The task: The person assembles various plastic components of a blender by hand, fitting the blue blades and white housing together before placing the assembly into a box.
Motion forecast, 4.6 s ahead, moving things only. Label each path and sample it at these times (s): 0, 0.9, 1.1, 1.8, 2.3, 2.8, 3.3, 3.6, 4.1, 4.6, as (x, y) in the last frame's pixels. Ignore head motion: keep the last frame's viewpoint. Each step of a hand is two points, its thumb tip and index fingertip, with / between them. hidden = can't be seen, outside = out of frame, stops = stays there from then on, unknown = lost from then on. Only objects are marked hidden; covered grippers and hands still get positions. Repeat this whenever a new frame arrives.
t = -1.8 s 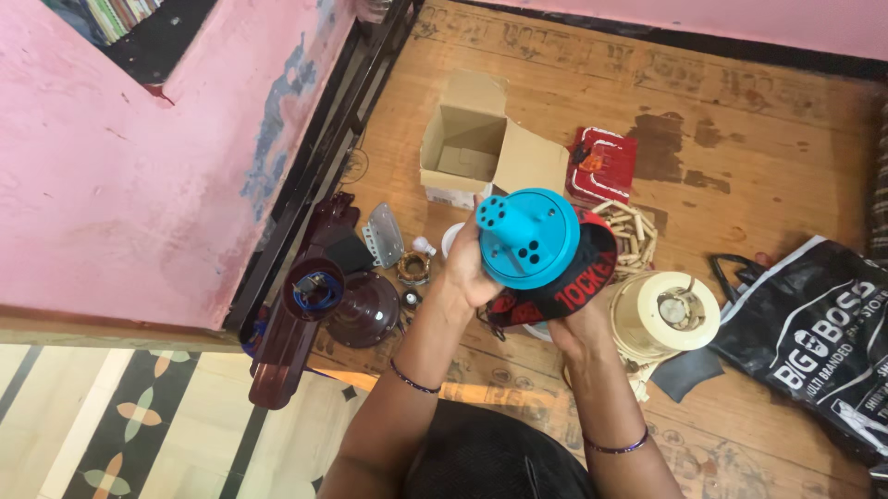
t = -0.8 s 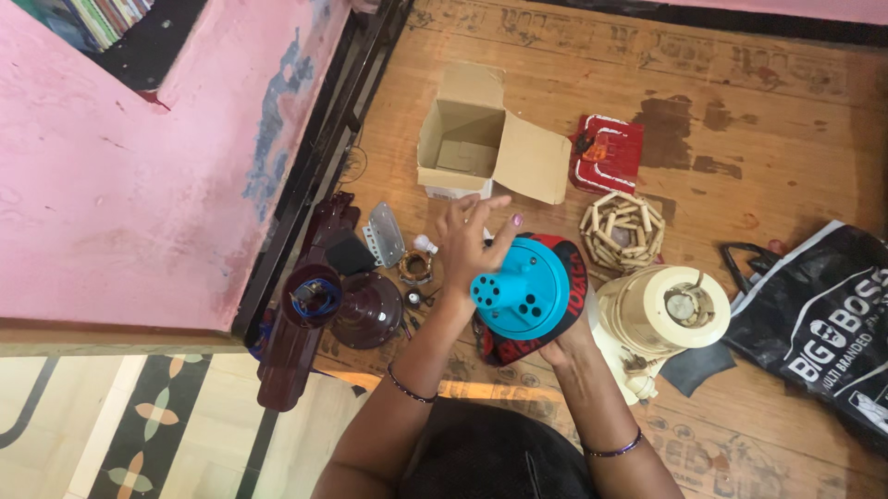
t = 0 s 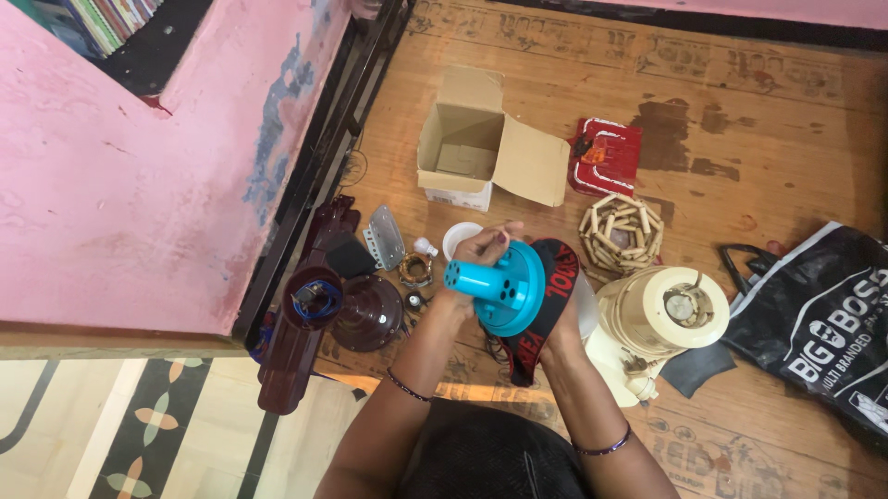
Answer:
blue plastic appliance top with black cord: (505, 287) (462, 263) (469, 258) (532, 265) (530, 319) (509, 337) (509, 319) (502, 324) (532, 322) (541, 342)
black cloth with red band: (547, 298) (500, 294) (494, 299) (562, 321) (583, 268) (589, 262) (545, 241) (606, 236) (558, 245) (557, 251)
left hand: (504, 237)/(520, 236) (475, 223)/(489, 235) (488, 228)/(505, 243) (500, 223)/(518, 229) (534, 303)/(537, 283) (498, 294)/(525, 303) (499, 268)/(509, 273) (481, 277)/(506, 281) (530, 273)/(536, 287) (546, 301)/(547, 309)
right hand: (542, 257)/(525, 248) (489, 316)/(491, 282) (504, 308)/(505, 275) (583, 266)/(552, 251) (601, 246)/(579, 241) (632, 250)/(674, 244) (540, 308)/(569, 254) (642, 257)/(620, 234) (564, 278)/(588, 241) (564, 274)/(570, 228)

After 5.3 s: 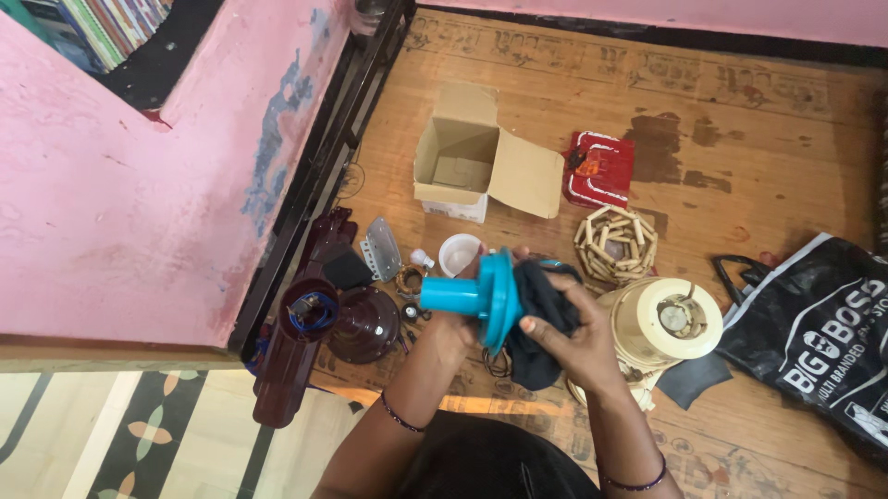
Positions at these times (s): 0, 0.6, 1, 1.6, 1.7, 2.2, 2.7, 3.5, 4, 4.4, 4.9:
blue plastic appliance top with black cord: (491, 298) (548, 294) (500, 255) (517, 231) (522, 244) (491, 243) (472, 239) (443, 228) (461, 244) (463, 247) (489, 229)
black cloth with red band: (541, 316) (568, 350) (735, 435) (562, 244) (627, 242) (715, 266) (720, 302) (696, 257) (498, 280) (515, 283) (530, 286)
left hand: (467, 245)/(511, 250) (570, 323)/(557, 279) (518, 271)/(508, 241) (527, 238)/(535, 211) (540, 244)/(525, 220) (512, 255)/(502, 221) (501, 242)/(482, 217) (419, 201)/(430, 194) (448, 206)/(498, 211) (435, 216)/(487, 212) (467, 195)/(499, 192)
right hand: (525, 324)/(534, 284) (574, 279)/(553, 260) (680, 368)/(724, 318) (537, 255)/(548, 231) (605, 245)/(622, 220) (669, 261)/(731, 245) (610, 262)/(637, 240) (741, 258)/(737, 234) (476, 315)/(494, 276) (488, 298)/(483, 276) (523, 278)/(528, 255)

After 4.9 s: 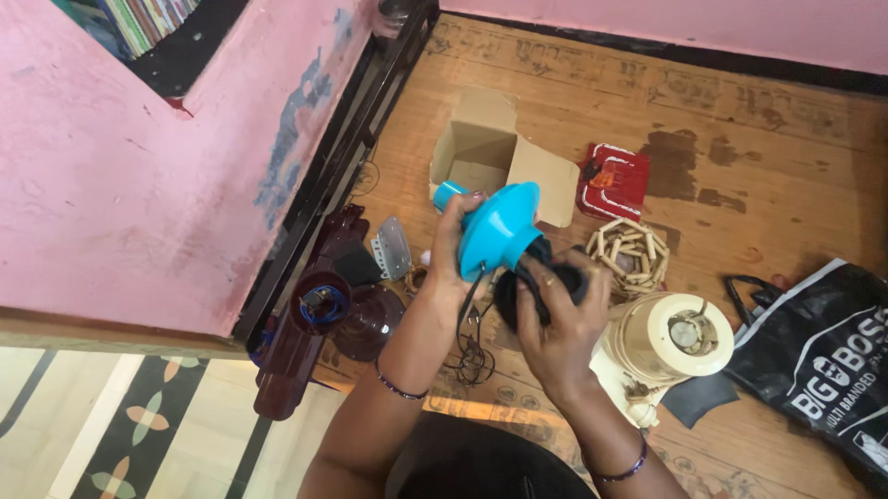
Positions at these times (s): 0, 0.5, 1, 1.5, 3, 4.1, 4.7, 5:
blue plastic appliance top with black cord: (497, 230) (547, 194) (558, 149) (531, 162) (537, 181) (547, 223) (552, 234) (535, 202)
black cloth with red band: (537, 287) (603, 231) (591, 221) (615, 236) (559, 249) (588, 254) (621, 229) (589, 251)
left hand: (476, 195)/(507, 194) (531, 163)/(548, 164) (541, 112)/(559, 115) (518, 134)/(562, 138) (495, 155)/(549, 156) (534, 191)/(535, 188) (543, 197)/(551, 194) (525, 172)/(550, 171)
right hand: (529, 279)/(536, 256) (574, 237)/(580, 221) (585, 198)/(591, 180) (638, 205)/(617, 184) (539, 257)/(548, 228) (579, 277)/(558, 268) (617, 237)/(600, 219) (588, 237)/(596, 217)

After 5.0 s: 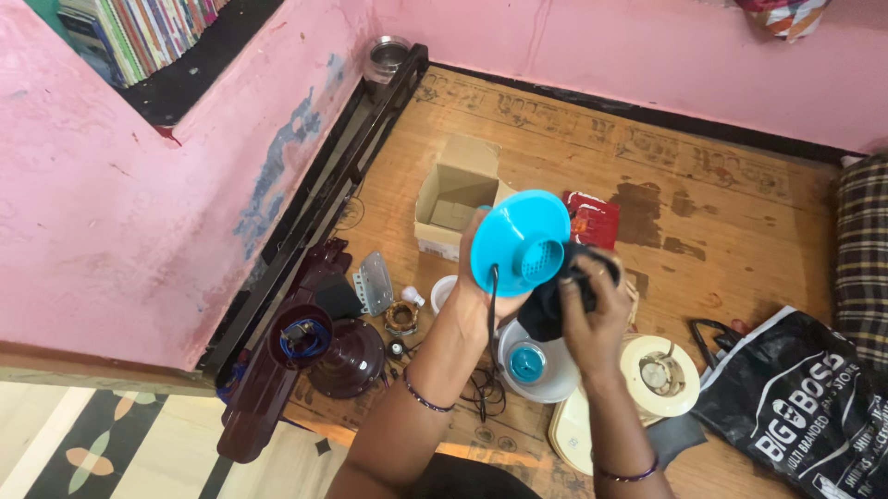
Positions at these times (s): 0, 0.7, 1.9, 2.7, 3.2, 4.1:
blue plastic appliance top with black cord: (519, 243) (526, 228) (522, 246) (525, 250) (536, 255) (568, 280)
black cloth with red band: (566, 291) (534, 297) (558, 305) (566, 309) (564, 319) (561, 335)
left hand: (511, 214)/(533, 215) (501, 196)/(538, 204) (497, 221)/(486, 233) (572, 260)/(530, 239) (572, 281)/(528, 243) (548, 254)/(546, 232)
right hand: (566, 278)/(573, 260) (524, 314)/(513, 288) (548, 295)/(564, 273) (591, 281)/(589, 271) (562, 290)/(571, 272) (553, 310)/(605, 266)

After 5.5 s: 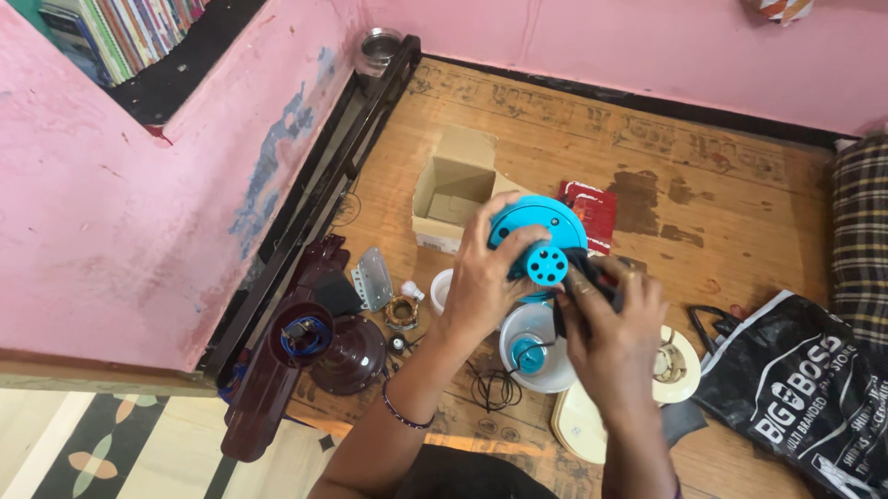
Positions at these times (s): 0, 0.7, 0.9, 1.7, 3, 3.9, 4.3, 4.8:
blue plastic appliance top with black cord: (536, 247) (554, 274) (557, 283) (546, 257) (505, 256) (507, 263) (456, 230) (438, 216)
black cloth with red band: (586, 291) (621, 285) (617, 282) (580, 310) (536, 312) (573, 270) (567, 310) (505, 321)
left hand: (557, 277)/(543, 233) (562, 310)/(566, 283) (565, 314)/(569, 288) (565, 290)/(525, 232) (467, 229)/(482, 212) (487, 232)/(495, 219) (425, 210)/(452, 196) (408, 184)/(455, 169)
right hand: (563, 303)/(569, 273) (615, 294)/(611, 269) (587, 290)/(582, 269) (586, 299)/(598, 274) (536, 308)/(533, 281) (548, 285)/(560, 243) (566, 298)/(570, 266) (504, 297)/(516, 283)

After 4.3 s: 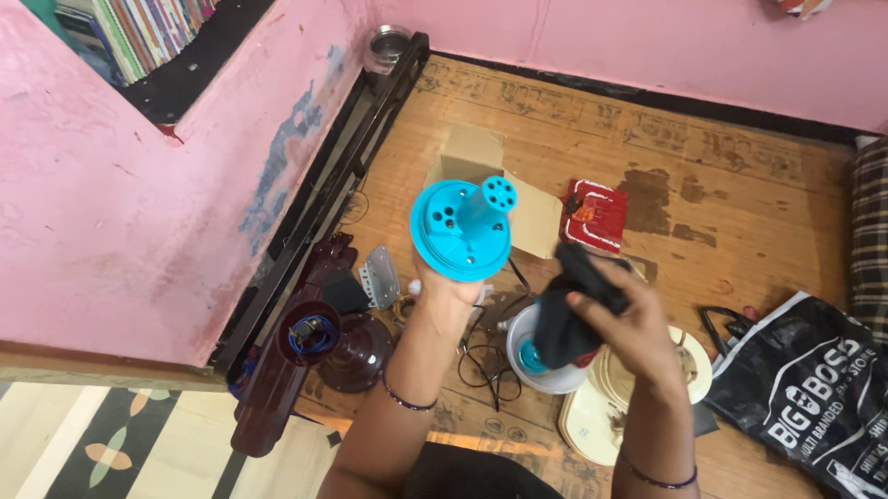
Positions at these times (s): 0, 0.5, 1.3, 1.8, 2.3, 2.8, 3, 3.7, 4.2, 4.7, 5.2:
blue plastic appliance top with black cord: (462, 227) (444, 214) (420, 341) (392, 269) (145, 97) (474, 319) (464, 292) (280, 44) (470, 285) (492, 157) (421, 59)
black cloth with red band: (576, 308) (512, 319) (495, 355) (493, 357) (543, 364) (531, 333) (538, 323) (534, 351) (534, 328) (550, 290) (568, 312)
left hand: (431, 206)/(458, 193) (413, 182)/(461, 166) (438, 290)/(498, 267) (439, 232)/(486, 237) outside (505, 306)/(518, 277) (522, 289)/(537, 263) outside (512, 286)/(533, 269) (542, 191)/(544, 193) (481, 33)/outside
right hand: (574, 296)/(579, 263) (512, 294)/(524, 280) (495, 307)/(512, 296) (486, 327)/(506, 315) (543, 331)/(561, 313) (524, 299)/(539, 282) (535, 295)/(547, 269) (538, 320)/(553, 305) (531, 293)/(549, 279) (556, 251)/(576, 243) (573, 275)/(586, 269)

